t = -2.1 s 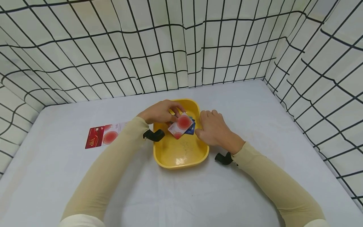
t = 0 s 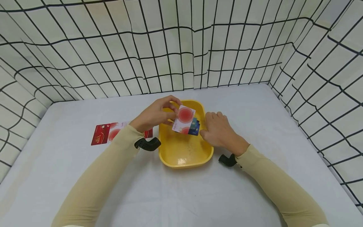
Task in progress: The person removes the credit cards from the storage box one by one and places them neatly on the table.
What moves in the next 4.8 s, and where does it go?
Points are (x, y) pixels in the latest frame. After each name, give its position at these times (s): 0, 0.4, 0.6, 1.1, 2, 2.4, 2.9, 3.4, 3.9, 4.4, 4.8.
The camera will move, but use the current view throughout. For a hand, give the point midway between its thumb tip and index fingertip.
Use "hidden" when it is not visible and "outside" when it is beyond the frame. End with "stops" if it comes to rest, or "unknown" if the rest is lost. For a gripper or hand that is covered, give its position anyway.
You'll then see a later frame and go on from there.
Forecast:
white card with red circles: (184, 120) (180, 120) (178, 121) (173, 123) (160, 126) (153, 127) (149, 129) (144, 129) (142, 134) (142, 141) (142, 146)
left hand: (173, 111) (169, 112) (167, 113) (161, 115) (147, 117) (140, 118) (135, 121) (130, 122) (129, 128) (129, 134) (131, 139)

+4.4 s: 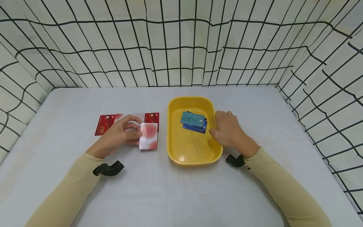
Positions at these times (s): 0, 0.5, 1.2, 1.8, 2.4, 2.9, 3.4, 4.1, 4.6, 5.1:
white card with red circles: (149, 136) (149, 141) (149, 144) (150, 144) (150, 144) (153, 146) stops
left hand: (136, 128) (138, 133) (138, 137) (139, 138) (137, 138) (137, 137) (135, 130) (138, 116) (147, 107) (157, 101)

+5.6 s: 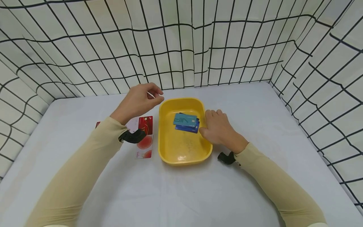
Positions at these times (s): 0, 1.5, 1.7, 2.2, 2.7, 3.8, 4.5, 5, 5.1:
left hand: (155, 97) (177, 97) (179, 99) (183, 104) (184, 110) (185, 118) stops

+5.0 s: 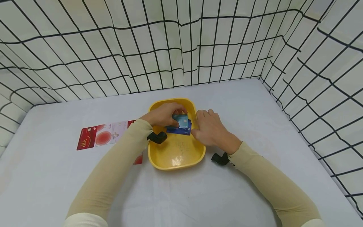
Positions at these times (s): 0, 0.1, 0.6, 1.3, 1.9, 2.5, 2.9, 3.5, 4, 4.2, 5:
teal VIP card: (179, 122) (178, 122) (176, 122) (173, 125) (173, 127) (174, 127) (174, 128) (171, 129) (169, 129) (167, 128) (161, 128)
left hand: (177, 119) (176, 118) (172, 115) (168, 116) (168, 118) (168, 118) (168, 119) (165, 120) (161, 120) (158, 119) (152, 119)

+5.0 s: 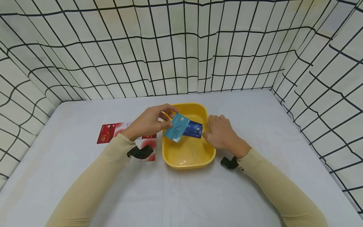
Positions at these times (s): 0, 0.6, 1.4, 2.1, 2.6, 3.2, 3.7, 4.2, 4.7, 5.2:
teal VIP card: (177, 127) (170, 130) (160, 129) (148, 129) (141, 132) (136, 135) (135, 138) (134, 141) (128, 144) (123, 145)
left hand: (169, 120) (161, 121) (149, 121) (138, 121) (131, 124) (125, 128) (125, 131) (123, 134) (118, 136) (113, 138)

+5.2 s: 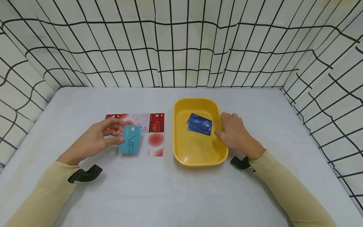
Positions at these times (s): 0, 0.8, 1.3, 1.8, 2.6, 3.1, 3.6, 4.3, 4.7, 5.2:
teal VIP card: (130, 139) (128, 143) (131, 145) (134, 145) (138, 145) stops
left hand: (119, 131) (117, 135) (120, 138) (123, 138) (127, 138) (127, 137) (126, 135) (126, 124) (135, 116) (153, 108)

